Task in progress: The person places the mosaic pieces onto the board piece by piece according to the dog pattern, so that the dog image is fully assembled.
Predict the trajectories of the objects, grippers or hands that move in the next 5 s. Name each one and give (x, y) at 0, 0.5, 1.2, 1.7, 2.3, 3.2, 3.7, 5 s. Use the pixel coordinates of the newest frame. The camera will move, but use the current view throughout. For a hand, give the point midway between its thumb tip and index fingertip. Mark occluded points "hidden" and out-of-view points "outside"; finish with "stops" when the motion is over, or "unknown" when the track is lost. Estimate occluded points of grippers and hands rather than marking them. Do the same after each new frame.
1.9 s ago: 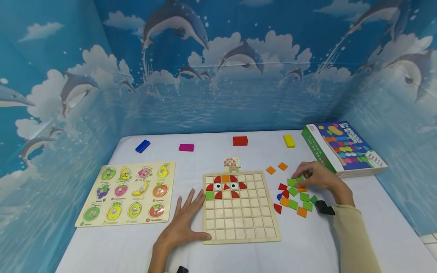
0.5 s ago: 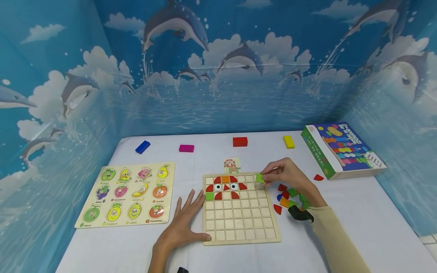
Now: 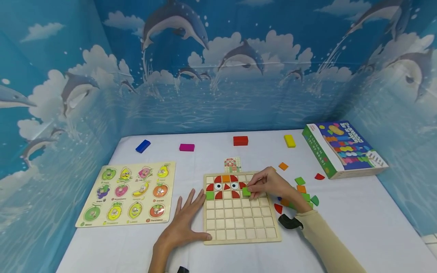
right hand: (254, 189) (251, 192) (252, 193) (252, 193) (252, 185) (276, 168) (286, 165) (287, 187)

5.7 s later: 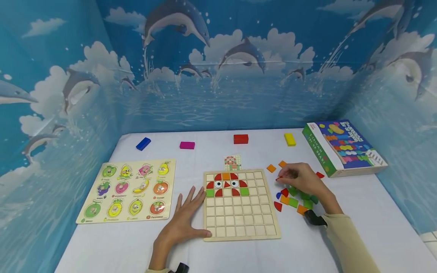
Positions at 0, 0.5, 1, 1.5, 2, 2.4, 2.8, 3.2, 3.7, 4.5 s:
red quarter-circle mosaic tile: (279, 179) (248, 190) (228, 202) (216, 202) (215, 201) (211, 203) stops
right hand: (285, 180) (253, 188) (234, 199) (222, 199) (219, 200) stops

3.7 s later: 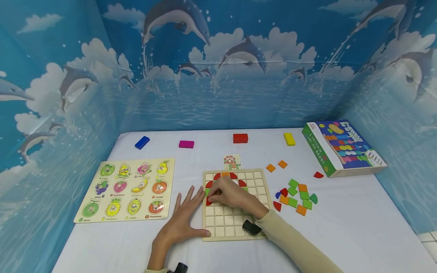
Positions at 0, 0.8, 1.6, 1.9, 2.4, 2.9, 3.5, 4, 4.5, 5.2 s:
red quarter-circle mosaic tile: (284, 192) (284, 192) (284, 192) (284, 192) (284, 192) (284, 192) (283, 191) (278, 188) (269, 189) (249, 194)
right hand: (215, 201) (217, 201) (230, 191) (255, 178) (312, 168) (304, 175) (288, 191) (286, 189) (273, 187) (254, 196)

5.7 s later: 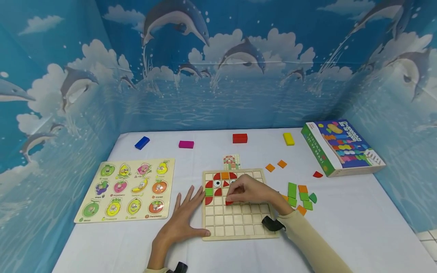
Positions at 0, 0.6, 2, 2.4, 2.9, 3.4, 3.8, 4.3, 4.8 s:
red quarter-circle mosaic tile: (229, 202) (221, 200) stops
right hand: (234, 201) (229, 201) (226, 205) (226, 206) (225, 205) (226, 203) (226, 204) (227, 201) (236, 193)

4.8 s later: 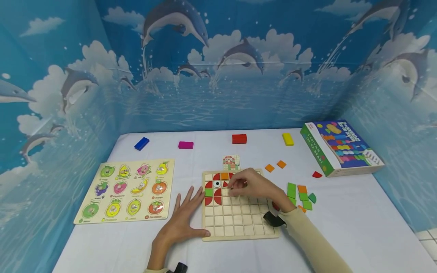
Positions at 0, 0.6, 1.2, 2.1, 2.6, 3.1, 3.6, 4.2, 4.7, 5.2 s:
orange square mosaic tile: (270, 168) (270, 168) (270, 168) (267, 170) (252, 179) (234, 191) (227, 200) stops
right hand: (236, 193) (277, 169) (276, 168) (276, 172) (260, 181) (243, 193) (236, 201) stops

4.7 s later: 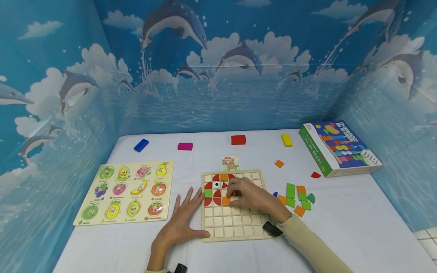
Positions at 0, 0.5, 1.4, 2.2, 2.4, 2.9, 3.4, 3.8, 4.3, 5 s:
red quarter-circle mosaic tile: (315, 175) (315, 175) hidden (315, 177) (314, 176) (301, 184) (285, 185) (270, 186) (252, 196) (236, 199)
right hand: (234, 202) (234, 201) (308, 166) (319, 175) (317, 177) (306, 181) (289, 182) (274, 187) (256, 195) (241, 198)

